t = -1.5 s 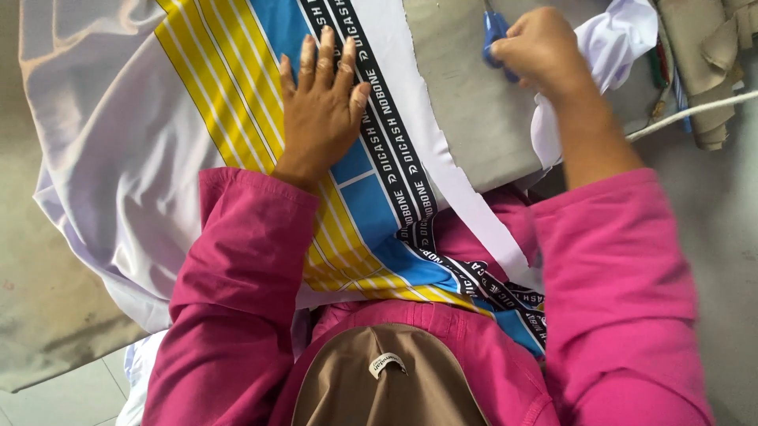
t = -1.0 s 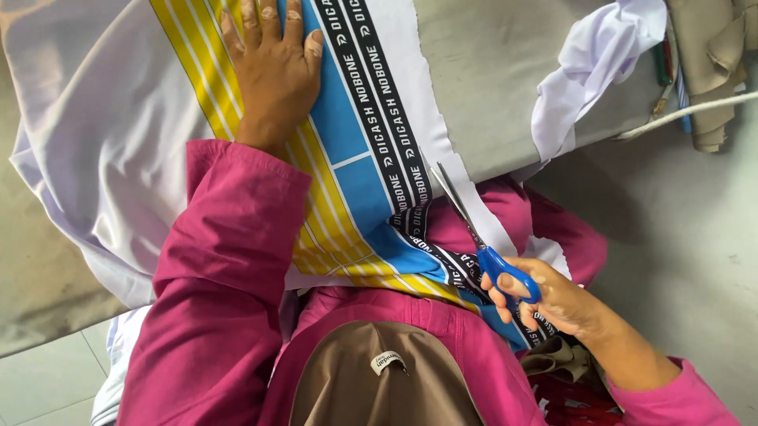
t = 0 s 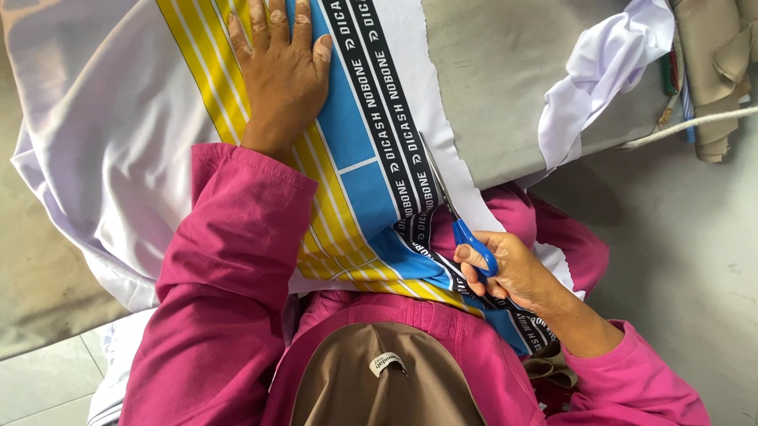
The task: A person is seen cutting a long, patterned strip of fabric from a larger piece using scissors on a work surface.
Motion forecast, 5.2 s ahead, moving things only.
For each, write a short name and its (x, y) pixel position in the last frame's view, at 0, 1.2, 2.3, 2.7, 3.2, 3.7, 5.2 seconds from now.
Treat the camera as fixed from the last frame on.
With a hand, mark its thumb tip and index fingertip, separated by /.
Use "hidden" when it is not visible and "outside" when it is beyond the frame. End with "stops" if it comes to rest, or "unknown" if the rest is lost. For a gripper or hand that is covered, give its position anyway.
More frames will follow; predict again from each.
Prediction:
blue-handled scissors: (458, 225) (439, 188) (429, 162) (423, 142) (417, 136) (404, 108) (391, 74)
right hand: (458, 248)/(462, 261) (442, 202)/(437, 224) (431, 179)/(435, 200) (428, 158)/(427, 183) (418, 156)/(424, 176) (406, 124)/(412, 151) (390, 92)/(405, 116)

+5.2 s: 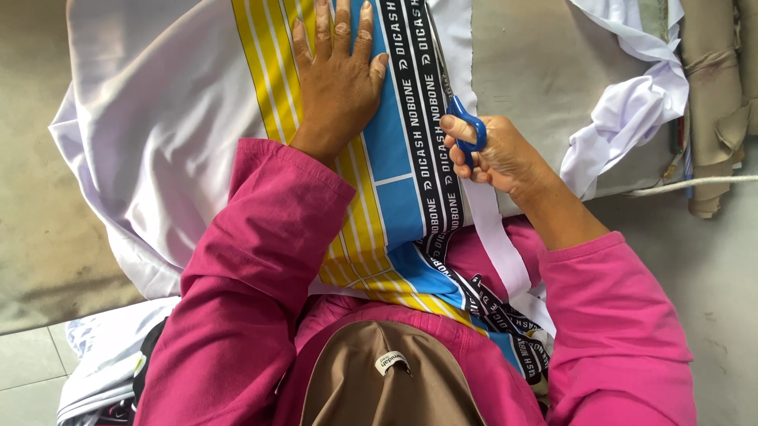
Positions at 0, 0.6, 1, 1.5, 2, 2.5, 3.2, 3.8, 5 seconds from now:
blue-handled scissors: (452, 102) (439, 80) (439, 61) (431, 33) (429, 21) (525, 13) (584, 17) stops
white fabric with yellow, blue and black print: (335, 163) (335, 163) (335, 163) (335, 163) (335, 163) (335, 163) (318, 151) (310, 187) (306, 158)
left hand: (385, 52)/(367, 4) (386, 55)/(367, 4) (386, 55)/(367, 4) (385, 53)/(366, 2) (385, 53)/(366, 2) (385, 53)/(367, 2) (75, 112)/(69, 123) (47, 266)/(50, 267) outside/(584, 397)
right hand: (441, 117)/(449, 140) (434, 97)/(441, 122) (429, 72)/(435, 104) (427, 47)/(432, 82) (424, 32)/(431, 67) (519, 42)/(519, 41) (492, 232)/(503, 232) (639, 286)/(648, 276) (473, 233)/(486, 234)

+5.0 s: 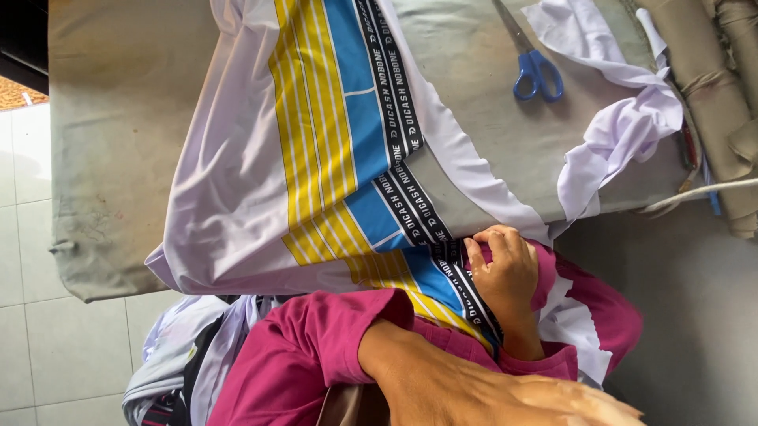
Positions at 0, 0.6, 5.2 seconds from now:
white fabric with yellow, blue and black print: (326, 178) (333, 191) (363, 170)
left hand: (408, 279)/(418, 251) (187, 101)/(188, 115) unknown
right hand: (466, 241)/(477, 242) (526, 275)/(523, 257) (508, 286)/(513, 282)

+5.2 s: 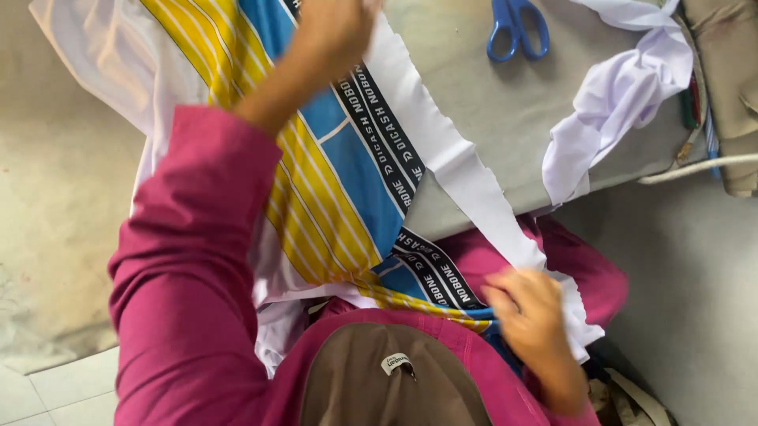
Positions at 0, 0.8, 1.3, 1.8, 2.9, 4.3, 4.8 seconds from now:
blue-handled scissors: (514, 21) (514, 21) (514, 21) (514, 21) (514, 21) (467, 257) (454, 246)
white fabric with yellow, blue and black print: (314, 178) (312, 201) (312, 200) (320, 211) (310, 196) (312, 211) (312, 211)
right hand: (495, 294)/(500, 288) (495, 367)/(494, 371) (505, 326)/(510, 333) (553, 295)/(555, 303) (435, 219)/(442, 193) (481, 287)/(470, 293) (457, 272)/(459, 280)

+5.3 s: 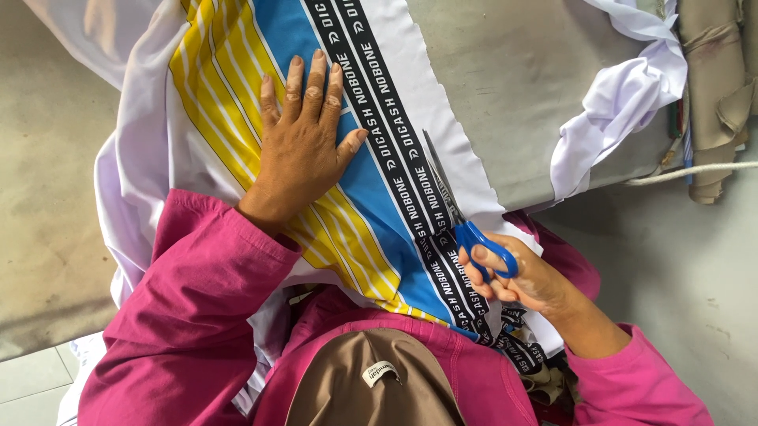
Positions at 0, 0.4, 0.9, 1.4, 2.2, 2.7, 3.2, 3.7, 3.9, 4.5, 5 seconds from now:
blue-handled scissors: (463, 227) (455, 215) (451, 208) (441, 185) (430, 161) (431, 164) (415, 140) (407, 127) (403, 116) (393, 99) (384, 88)
right hand: (474, 250)/(462, 261) (458, 236)/(456, 249) (455, 228)/(451, 239) (446, 204)/(445, 220) (437, 179)/(435, 200) (434, 187)/(438, 201) (418, 156)/(422, 178) (415, 143)/(417, 167) (408, 131)/(412, 157) (399, 114)/(404, 141) (388, 105)/(398, 130)

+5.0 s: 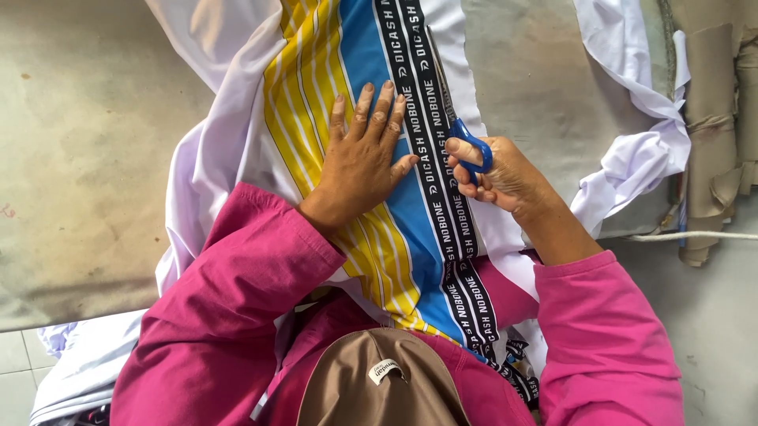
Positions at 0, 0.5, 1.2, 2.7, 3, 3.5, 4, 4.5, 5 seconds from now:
blue-handled scissors: (457, 124) (448, 100) (446, 84) (582, 68) (582, 68) (582, 68) (560, 58) (509, 244) (479, 230)
white fabric with yellow, blue and black print: (367, 213) (367, 213) (367, 213) (346, 159) (334, 186) (356, 195) stops
right hand: (448, 138)/(450, 161) (439, 111)/(441, 139) (438, 98)/(444, 124) (573, 261)/(568, 261) (617, 316)/(609, 316) (618, 299)/(619, 284) (551, 92)/(566, 86) (524, 266)/(488, 276) (482, 245)/(458, 261)

